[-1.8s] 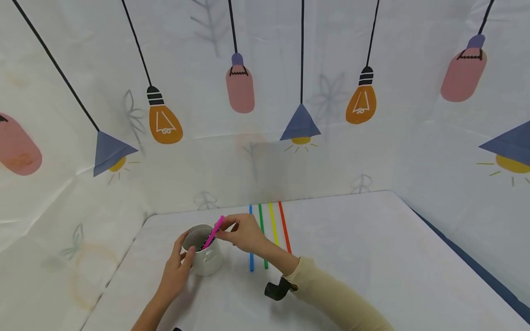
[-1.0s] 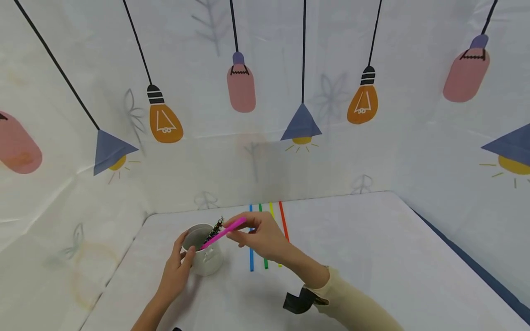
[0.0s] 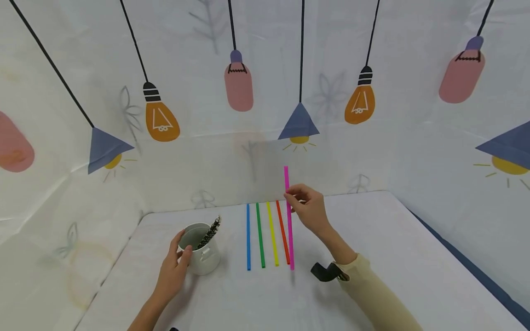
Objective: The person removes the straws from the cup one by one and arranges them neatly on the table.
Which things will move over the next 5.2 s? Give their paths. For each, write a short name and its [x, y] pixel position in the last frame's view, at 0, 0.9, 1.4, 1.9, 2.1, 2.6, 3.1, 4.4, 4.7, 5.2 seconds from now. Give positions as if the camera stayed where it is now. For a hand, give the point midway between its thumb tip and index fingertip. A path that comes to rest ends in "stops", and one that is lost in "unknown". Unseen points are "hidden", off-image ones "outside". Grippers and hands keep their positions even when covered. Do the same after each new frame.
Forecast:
pink straw: [289, 218] [294, 223] [292, 226] stops
right hand: [287, 197] [290, 204] [289, 210] [290, 214] [289, 215] [289, 216] [290, 215] [249, 201] [227, 215] [214, 226]

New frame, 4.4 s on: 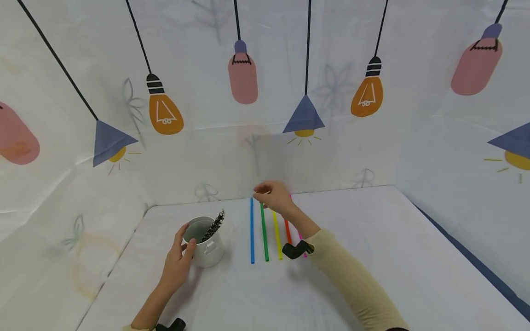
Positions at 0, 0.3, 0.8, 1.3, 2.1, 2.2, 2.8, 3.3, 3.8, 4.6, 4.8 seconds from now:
black finely patterned straw: hidden hidden [211, 231] [210, 231] [227, 216] [238, 209] [274, 209] [303, 208] [310, 209] [305, 215] [303, 215]
right hand: [253, 196] [231, 209] [218, 221] [213, 231] [239, 206] [246, 200] [275, 188] [304, 194] [308, 198] [302, 205] [301, 206]

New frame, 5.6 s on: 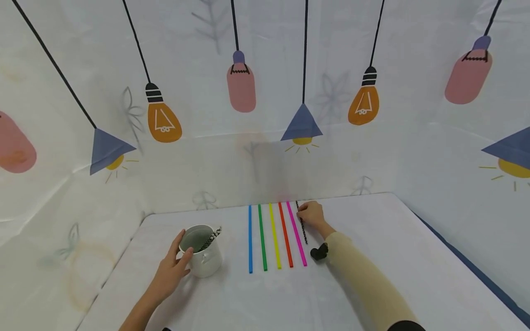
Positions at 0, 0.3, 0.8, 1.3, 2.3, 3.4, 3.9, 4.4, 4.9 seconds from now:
black and white striped straw: hidden hidden hidden hidden hidden [207, 241] [220, 233] [256, 207] [288, 202]
right hand: [300, 215] [300, 214] [300, 214] [300, 213] [229, 218] [210, 240] [228, 229] [263, 198] [286, 176]

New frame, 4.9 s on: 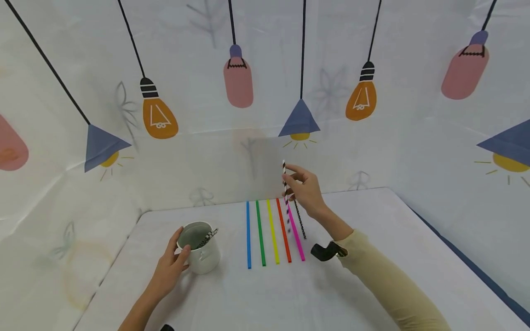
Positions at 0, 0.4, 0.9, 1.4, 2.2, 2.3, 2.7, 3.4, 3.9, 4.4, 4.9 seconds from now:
black and white striped straw: [287, 199] [297, 209] [304, 209] [309, 213] [310, 218] [311, 219] [310, 219] [308, 218] [309, 217] [309, 219] [311, 221]
right hand: [284, 172] [289, 186] [298, 194] [305, 199] [306, 205] [306, 206] [304, 207] [304, 207] [303, 207] [301, 205] [249, 219]

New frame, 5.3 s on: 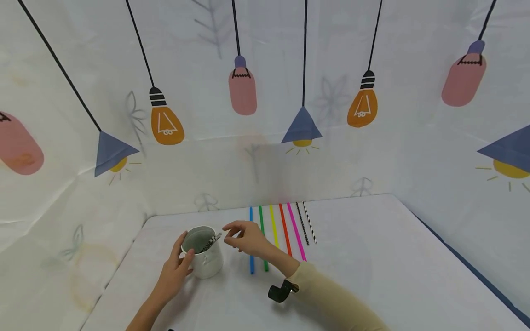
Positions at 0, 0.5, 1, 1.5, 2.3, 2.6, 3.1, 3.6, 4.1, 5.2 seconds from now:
black straw with white specks: hidden [211, 243] [213, 243] [216, 243] [270, 237] [301, 235] [326, 219] [329, 211] [323, 209] [319, 219]
right hand: [222, 239] [213, 246] [211, 247] [220, 246] [277, 236] [301, 222] [326, 199] [330, 194] [321, 195] [316, 209]

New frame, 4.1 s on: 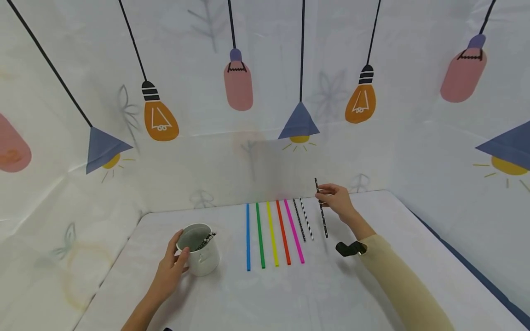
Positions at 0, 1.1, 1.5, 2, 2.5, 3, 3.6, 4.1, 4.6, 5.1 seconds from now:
black straw with white specks: [320, 208] [316, 217] [312, 217] [314, 218] [314, 219] [316, 222] stops
right hand: [319, 192] [313, 206] [311, 207] [311, 207] [311, 208] [311, 208] [290, 197] [231, 222] [206, 246] [204, 245]

